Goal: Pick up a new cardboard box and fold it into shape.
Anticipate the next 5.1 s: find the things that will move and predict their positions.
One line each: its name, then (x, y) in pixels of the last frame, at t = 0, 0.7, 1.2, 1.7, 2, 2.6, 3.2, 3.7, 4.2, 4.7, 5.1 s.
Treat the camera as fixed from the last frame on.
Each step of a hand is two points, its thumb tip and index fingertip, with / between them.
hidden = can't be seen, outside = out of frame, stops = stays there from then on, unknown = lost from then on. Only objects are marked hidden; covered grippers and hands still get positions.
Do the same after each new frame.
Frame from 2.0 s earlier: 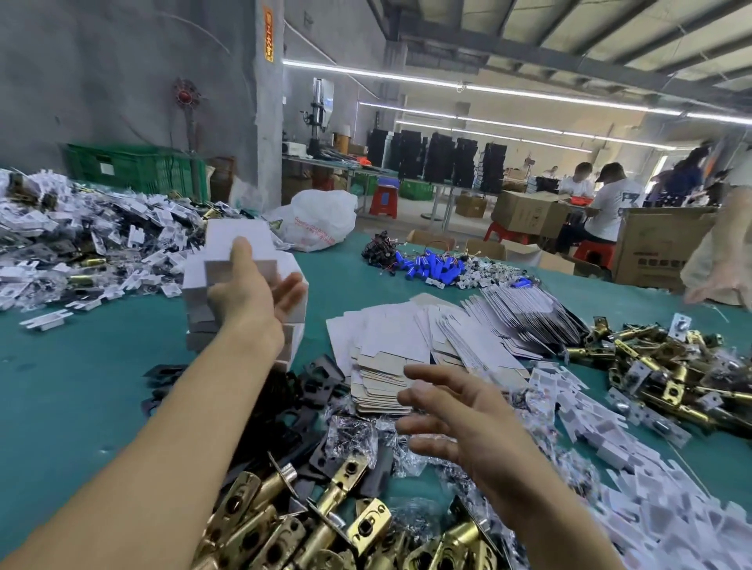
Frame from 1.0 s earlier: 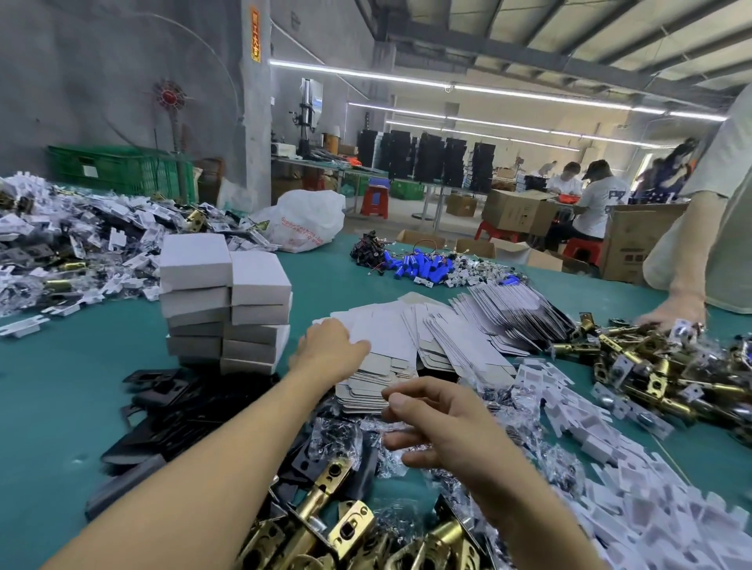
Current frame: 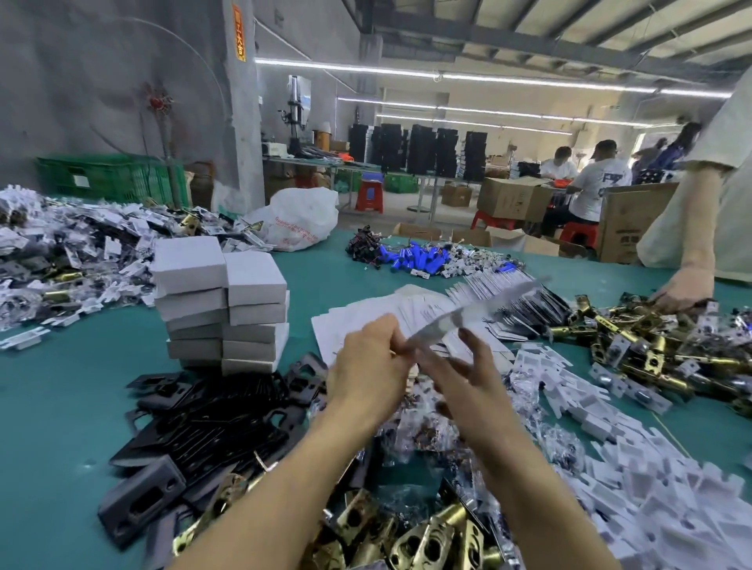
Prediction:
white cardboard box: (470, 314) (425, 338) (389, 364) (437, 357) (415, 359) (402, 393) (415, 405) (420, 417) (426, 419) (421, 422) (417, 428)
left hand: (410, 336)/(394, 351) (446, 409)/(418, 319) (447, 376)/(381, 271) (481, 408)/(433, 287) (473, 376)/(407, 291) (451, 390)/(409, 353) (427, 374)/(392, 331) (438, 379)/(398, 344) (433, 365)/(419, 331) (404, 349)/(413, 345) (436, 380)/(418, 357)
right hand: (406, 343)/(443, 320) (408, 376)/(423, 324) (416, 404)/(401, 345) (459, 338)/(471, 322) (444, 338)/(471, 320) (428, 360)/(419, 365) (445, 366)/(468, 306) (450, 350)/(440, 348) (444, 359)/(437, 349) (445, 363)/(430, 352) (432, 374)/(422, 362)

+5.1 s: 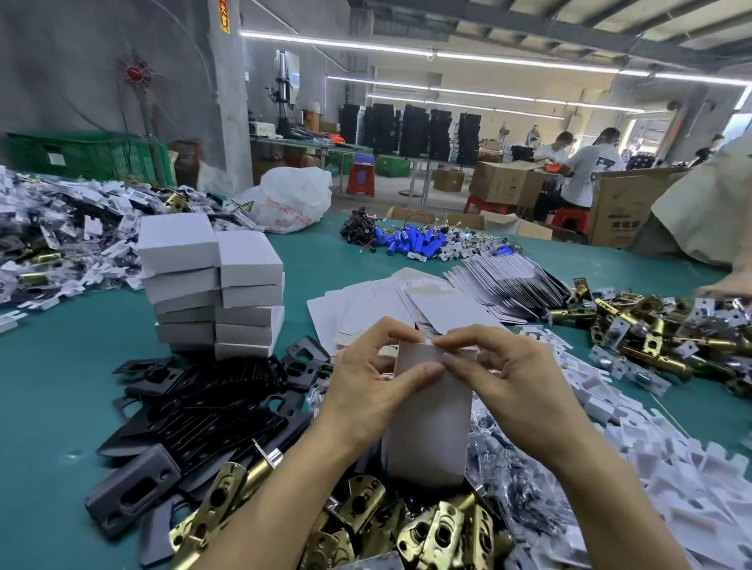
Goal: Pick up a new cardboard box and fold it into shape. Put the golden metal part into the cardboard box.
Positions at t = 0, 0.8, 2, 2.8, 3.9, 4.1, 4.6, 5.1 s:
white cardboard box: (430, 411) (435, 354) (333, 298) (331, 291) (323, 256) (386, 313) (439, 402) (433, 397)
golden metal latch: (361, 499) (361, 499) (361, 499) (353, 501) (414, 379) (511, 314) (542, 305) (502, 325)
left hand: (446, 362)/(426, 338) (421, 322)/(435, 304) (371, 280)/(317, 256) (387, 300)/(325, 269) (384, 264)/(306, 229) (436, 327)/(397, 276) (453, 360)/(507, 402) (427, 359)/(501, 397)
right hand: (440, 356)/(431, 344) (441, 364)/(448, 319) (369, 435)/(378, 431) (354, 476)/(353, 474) (441, 327)/(425, 326) (560, 271)/(550, 252) (598, 254)/(592, 235) (515, 293)/(507, 271)

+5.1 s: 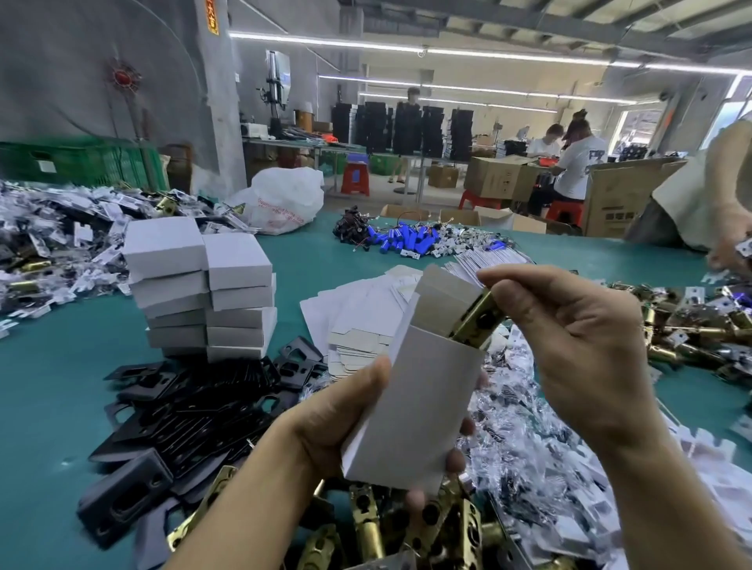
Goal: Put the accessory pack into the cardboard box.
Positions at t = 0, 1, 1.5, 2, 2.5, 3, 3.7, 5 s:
white cardboard box: (417, 394) (402, 323) (387, 311) (391, 312) (423, 332) (420, 343) (411, 326) (320, 253)
left hand: (408, 356)/(486, 391) (407, 318)/(415, 304) (409, 329)/(405, 311) (428, 356)/(416, 331) (447, 383)/(441, 362) (442, 380)/(430, 358) (435, 361)/(430, 341) (349, 272)/(331, 266)
right hand: (496, 288)/(487, 266) (566, 402)/(541, 394) (558, 384)/(549, 378) (563, 355)/(554, 354) (475, 256)/(503, 247) (459, 296)/(438, 293) (416, 279)/(400, 294) (306, 368)/(300, 342)

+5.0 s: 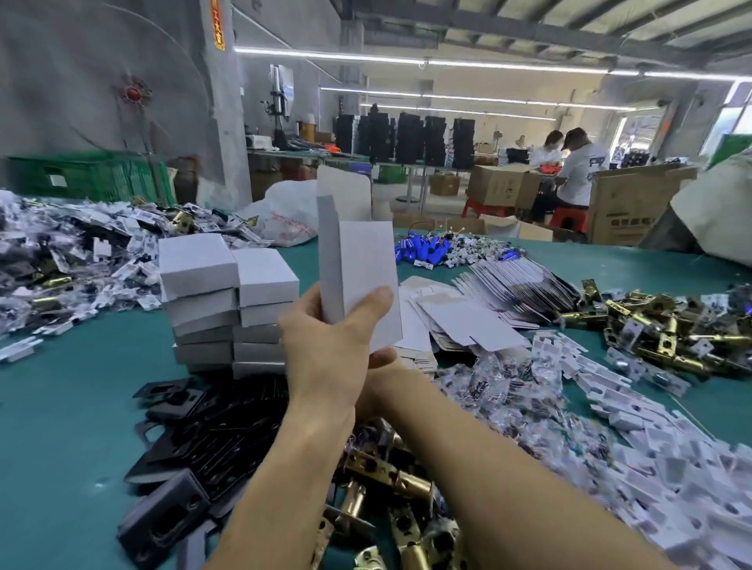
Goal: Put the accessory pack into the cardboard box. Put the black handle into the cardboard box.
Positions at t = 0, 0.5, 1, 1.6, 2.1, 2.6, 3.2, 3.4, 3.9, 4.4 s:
white cardboard box: (358, 270) (361, 266) (363, 260) (466, 347) (476, 368) (484, 378) (424, 334) (428, 336) (431, 345) (483, 385)
black handle plate: hidden hidden hidden (508, 306) (492, 342) hidden hidden hidden hidden hidden
clear bag of screws: hidden hidden hidden hidden hidden hidden hidden hidden (526, 419) (547, 306)

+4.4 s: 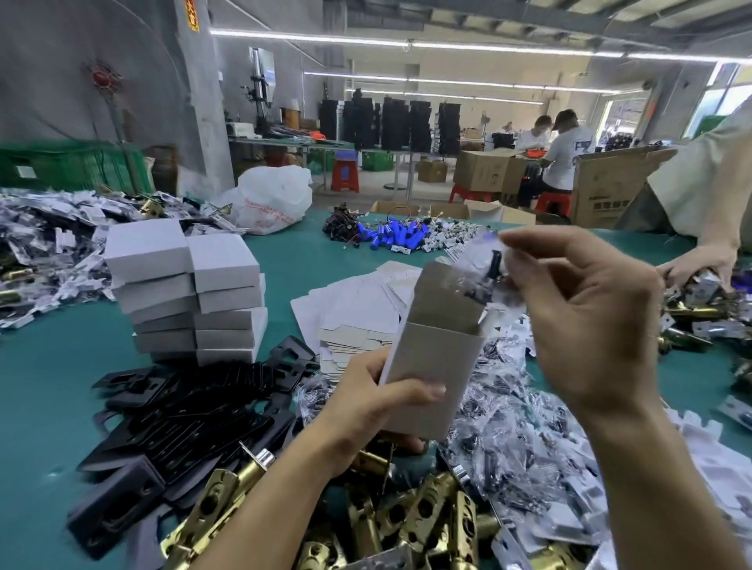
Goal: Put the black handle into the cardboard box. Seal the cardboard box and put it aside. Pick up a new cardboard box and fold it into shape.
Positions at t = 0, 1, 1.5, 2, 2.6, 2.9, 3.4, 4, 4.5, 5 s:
white cardboard box: (432, 362) (421, 358) (409, 347) (439, 384) (434, 392) (432, 393) (431, 392) (428, 402) (439, 345) (259, 236)
left hand: (445, 396)/(444, 373) (440, 376)/(441, 360) (425, 354)/(431, 340) (436, 347)/(416, 308) (428, 354)/(420, 338) (428, 354)/(389, 335) (407, 324)/(411, 327) (433, 360)/(408, 349) (455, 371)/(432, 357) (280, 234)/(275, 244)
right hand: (509, 252)/(507, 219) (426, 330)/(418, 304) (440, 316)/(442, 270) (458, 361)/(447, 347) (454, 326)/(440, 302) (438, 346)/(433, 328) (434, 342)/(438, 334) (429, 366)/(425, 348) (472, 296)/(468, 280) (414, 339)/(406, 313)

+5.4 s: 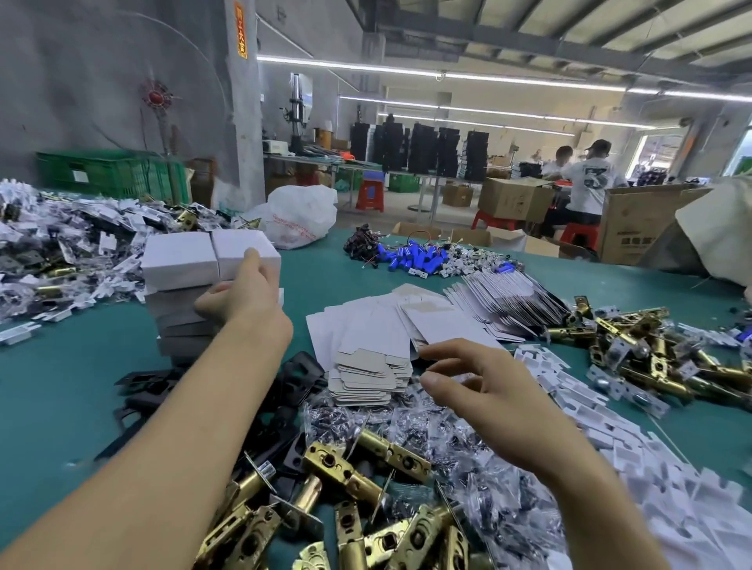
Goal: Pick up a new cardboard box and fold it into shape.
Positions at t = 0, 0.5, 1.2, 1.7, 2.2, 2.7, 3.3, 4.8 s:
white cardboard box: (374, 335) (374, 335) (441, 304) (458, 351) (404, 342) (445, 347) (405, 343) (421, 374)
left hand: (251, 252)/(233, 280) (381, 353)/(338, 344) (386, 316)/(379, 332) (452, 370)/(435, 324) (462, 385)/(397, 292) (475, 403)/(426, 304) (457, 333)/(400, 277) (462, 392)/(409, 309)
right hand: (423, 372)/(416, 351) (432, 378)/(425, 360) (427, 358)/(451, 326) (424, 369)/(482, 296) (420, 417)/(429, 306) (470, 320)/(464, 339) (439, 337)/(437, 291) (432, 347)/(436, 335)

